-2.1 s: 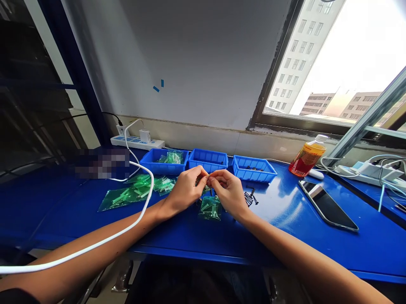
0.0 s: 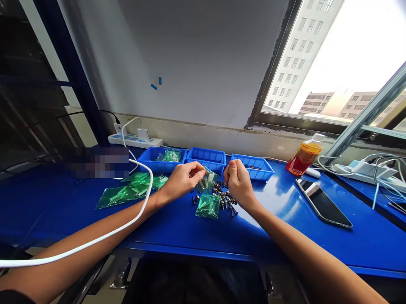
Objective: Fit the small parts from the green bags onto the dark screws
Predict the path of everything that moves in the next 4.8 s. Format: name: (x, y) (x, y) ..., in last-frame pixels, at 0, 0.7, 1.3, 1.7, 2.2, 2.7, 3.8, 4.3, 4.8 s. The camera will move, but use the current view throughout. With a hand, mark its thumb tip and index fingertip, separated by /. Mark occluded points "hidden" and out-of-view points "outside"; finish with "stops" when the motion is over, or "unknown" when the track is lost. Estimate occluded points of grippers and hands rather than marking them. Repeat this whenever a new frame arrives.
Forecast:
small green plastic bag: (206, 180) (204, 181) (207, 183) (205, 184) (207, 186) (205, 184) (206, 186) (198, 168) (152, 146)
left hand: (207, 172)/(207, 176) (206, 171)/(205, 176) (206, 173)/(206, 179) (206, 172)/(208, 178) (209, 174)/(210, 179) (208, 172)/(210, 177) (207, 176)/(209, 180) (197, 157)/(197, 161) (147, 137)/(147, 140)
right hand: (229, 158)/(228, 173) (208, 180)/(204, 173) (210, 177)/(204, 176) (210, 177)/(203, 174) (211, 176)/(209, 177) (210, 177)/(202, 172) (210, 177)/(207, 179) (209, 177)/(214, 181) (213, 177)/(210, 169)

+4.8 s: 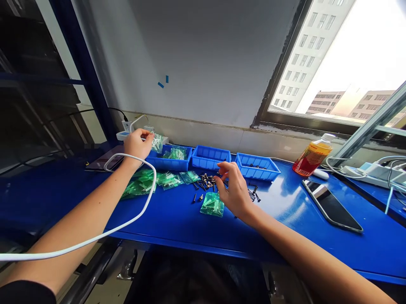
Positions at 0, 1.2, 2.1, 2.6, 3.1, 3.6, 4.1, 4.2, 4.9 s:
left hand: (153, 134)/(153, 137) (202, 199)/(199, 197) (205, 180)/(206, 179) (206, 181)/(207, 177) (205, 180)/(205, 180) (204, 183)/(206, 184) (203, 181)/(205, 185) stops
right hand: (218, 175)/(215, 167) (209, 182)/(205, 184) (211, 181)/(209, 183) stops

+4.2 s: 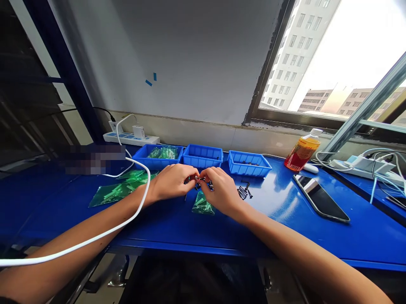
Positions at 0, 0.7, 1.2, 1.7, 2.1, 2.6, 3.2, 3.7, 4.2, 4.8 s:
left hand: (194, 181)/(195, 186) (196, 182)/(195, 187) (197, 181)/(193, 188) (197, 183)/(189, 188) (197, 183)/(189, 189) (198, 183)/(190, 189) (196, 183)/(190, 189) (196, 181)/(198, 185) (199, 179)/(199, 181) (201, 176)/(198, 175)
right hand: (200, 181)/(198, 181) (201, 181)/(199, 183) (202, 180)/(199, 180) (202, 180)/(198, 182) (202, 180)/(198, 183) (202, 181)/(197, 183) (203, 181)/(198, 184) (203, 179)/(200, 181) (204, 177)/(202, 181) (206, 175)/(203, 181)

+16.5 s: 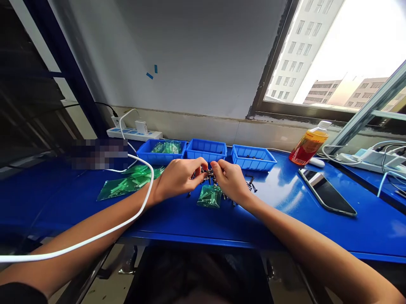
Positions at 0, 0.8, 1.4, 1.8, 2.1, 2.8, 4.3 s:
left hand: (204, 176)/(204, 174) (204, 170)/(204, 169) (205, 173)/(204, 170) (204, 173)/(204, 172) (203, 170)/(202, 174) (204, 172)/(203, 173) (203, 187)/(204, 189)
right hand: (210, 165)/(221, 179) (208, 170)/(209, 173) (210, 170)/(207, 171) (209, 171)/(208, 176) (208, 174)/(205, 174) (208, 172)/(205, 174) (215, 184)/(212, 184)

